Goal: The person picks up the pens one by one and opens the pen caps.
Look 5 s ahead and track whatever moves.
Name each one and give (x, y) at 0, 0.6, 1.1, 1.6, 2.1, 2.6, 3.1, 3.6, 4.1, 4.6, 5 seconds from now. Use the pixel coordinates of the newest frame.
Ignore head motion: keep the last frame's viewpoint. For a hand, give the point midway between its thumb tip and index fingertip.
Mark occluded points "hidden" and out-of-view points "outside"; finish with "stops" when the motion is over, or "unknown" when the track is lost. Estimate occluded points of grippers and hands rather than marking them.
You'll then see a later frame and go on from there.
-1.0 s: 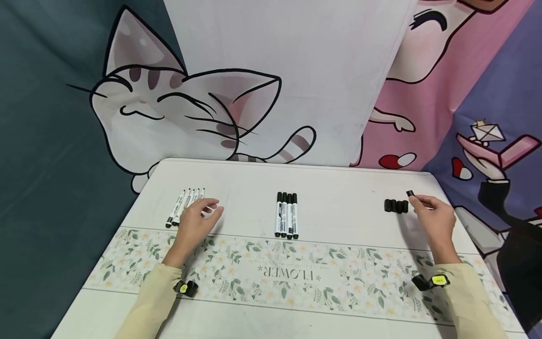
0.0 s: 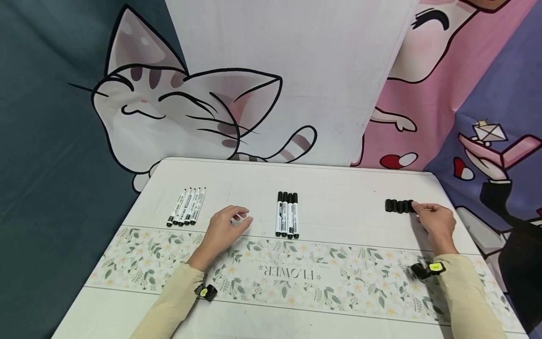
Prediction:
white marker pen: (279, 218) (279, 218) (279, 218) (279, 218) (279, 218) (277, 217) (270, 211) (271, 208) (267, 215) (273, 224) (273, 226)
black pen cap: (280, 196) (280, 196) (280, 196) (280, 196) (280, 196) (279, 196) (276, 193) (284, 192) (287, 201) (297, 213) (298, 217)
left hand: (249, 216) (266, 210) (275, 214) (280, 214) (279, 214) (277, 214) (269, 216) (268, 213) (267, 216) (273, 226) (277, 227)
right hand: (418, 206) (407, 193) (371, 194) (338, 201) (323, 207) (315, 209) (312, 207) (310, 208) (309, 210) (298, 211) (295, 218)

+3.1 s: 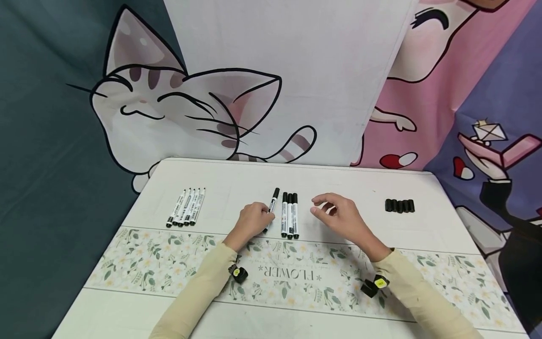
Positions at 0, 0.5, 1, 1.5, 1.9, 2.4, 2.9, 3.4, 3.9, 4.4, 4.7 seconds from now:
white marker pen: (270, 211) (271, 208) (267, 215) (272, 225) (273, 227) (272, 225) (272, 229) (272, 230) (273, 231) (273, 230) (269, 228)
black pen cap: (276, 193) (284, 192) (286, 201) (297, 213) (298, 218) (298, 216) (299, 221) (299, 223) (299, 226) (300, 226) (302, 222)
left hand: (269, 216) (268, 213) (266, 216) (273, 226) (276, 228) (280, 227) (279, 230) (279, 230) (280, 231) (279, 231) (274, 229)
right hand: (312, 207) (310, 208) (309, 211) (298, 211) (295, 219) (295, 218) (296, 223) (295, 226) (296, 230) (297, 229) (300, 226)

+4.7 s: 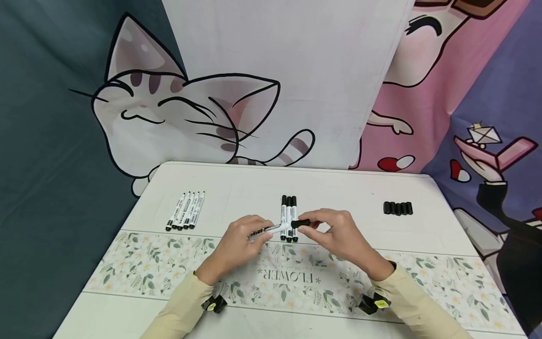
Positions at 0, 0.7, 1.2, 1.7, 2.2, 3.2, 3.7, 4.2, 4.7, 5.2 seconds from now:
white marker pen: (268, 230) (253, 215) (222, 197) (192, 191) (176, 195) (172, 209) stops
black pen cap: (301, 223) (312, 218) (329, 212) (343, 206) (352, 206) (373, 202) (382, 198) (395, 192) (409, 190) (417, 200)
left hand: (273, 231) (250, 220) (219, 203) (189, 194) (173, 197) (169, 208) (167, 206) (183, 197) (212, 203) (230, 210)
right hand: (299, 228) (311, 222) (329, 216) (343, 210) (353, 208) (375, 205) (385, 200) (400, 193) (415, 192) (424, 202)

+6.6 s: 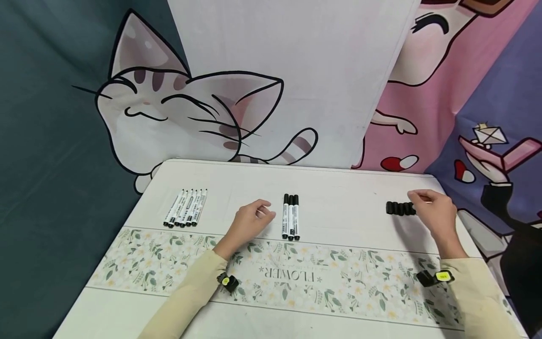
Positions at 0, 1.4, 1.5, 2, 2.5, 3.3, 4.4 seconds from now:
white marker pen: (285, 220) (284, 219) (284, 219) (279, 216) (273, 208) (267, 220) (276, 227)
black pen cap: (286, 199) (285, 198) (285, 198) (285, 198) (284, 191) (289, 207) (301, 220)
left hand: (271, 210) (284, 217) (283, 217) (277, 217) (270, 213) (269, 221) (280, 228)
right hand: (413, 192) (327, 207) (324, 208) (319, 204) (320, 203) (310, 208) (297, 223)

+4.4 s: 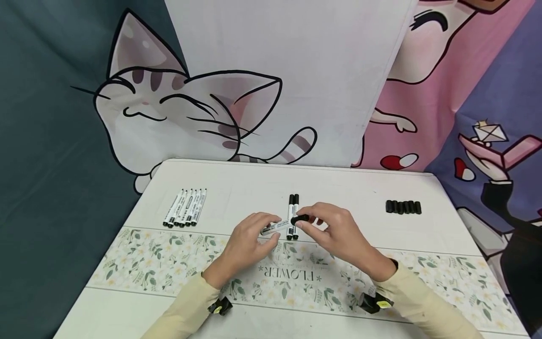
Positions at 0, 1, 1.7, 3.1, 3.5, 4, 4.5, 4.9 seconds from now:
white marker pen: (274, 227) (274, 236) (272, 233) (210, 191) (186, 191) (171, 195) (169, 202) (169, 204)
black pen cap: (300, 219) (300, 227) (305, 223) (333, 207) (340, 206) (353, 205) (365, 202) (378, 200)
left hand: (279, 228) (279, 238) (275, 236) (208, 198) (184, 195) (168, 197) (164, 203) (164, 205)
right hand: (296, 223) (298, 230) (303, 227) (333, 209) (340, 209) (353, 208) (366, 204) (379, 202)

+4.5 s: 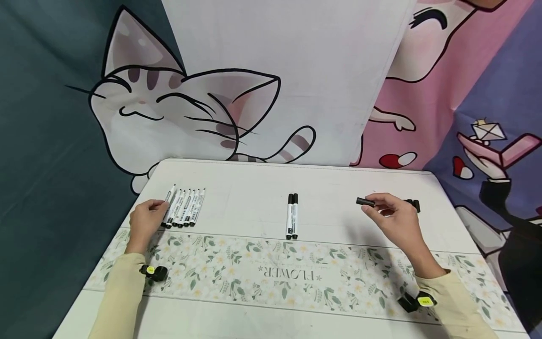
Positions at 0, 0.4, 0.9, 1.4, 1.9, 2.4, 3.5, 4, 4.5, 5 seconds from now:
black pen cap: (365, 202) (378, 200) (389, 196) (401, 190) (414, 186) (424, 190) (422, 205) stops
left hand: (162, 203) (162, 206) (162, 207) (160, 202) (184, 201) (210, 208) (254, 215) (271, 207) (285, 211) (290, 214)
right hand: (366, 204) (379, 202) (390, 198) (403, 192) (418, 188) (425, 192) (429, 208) (413, 190) (370, 194) (335, 212)

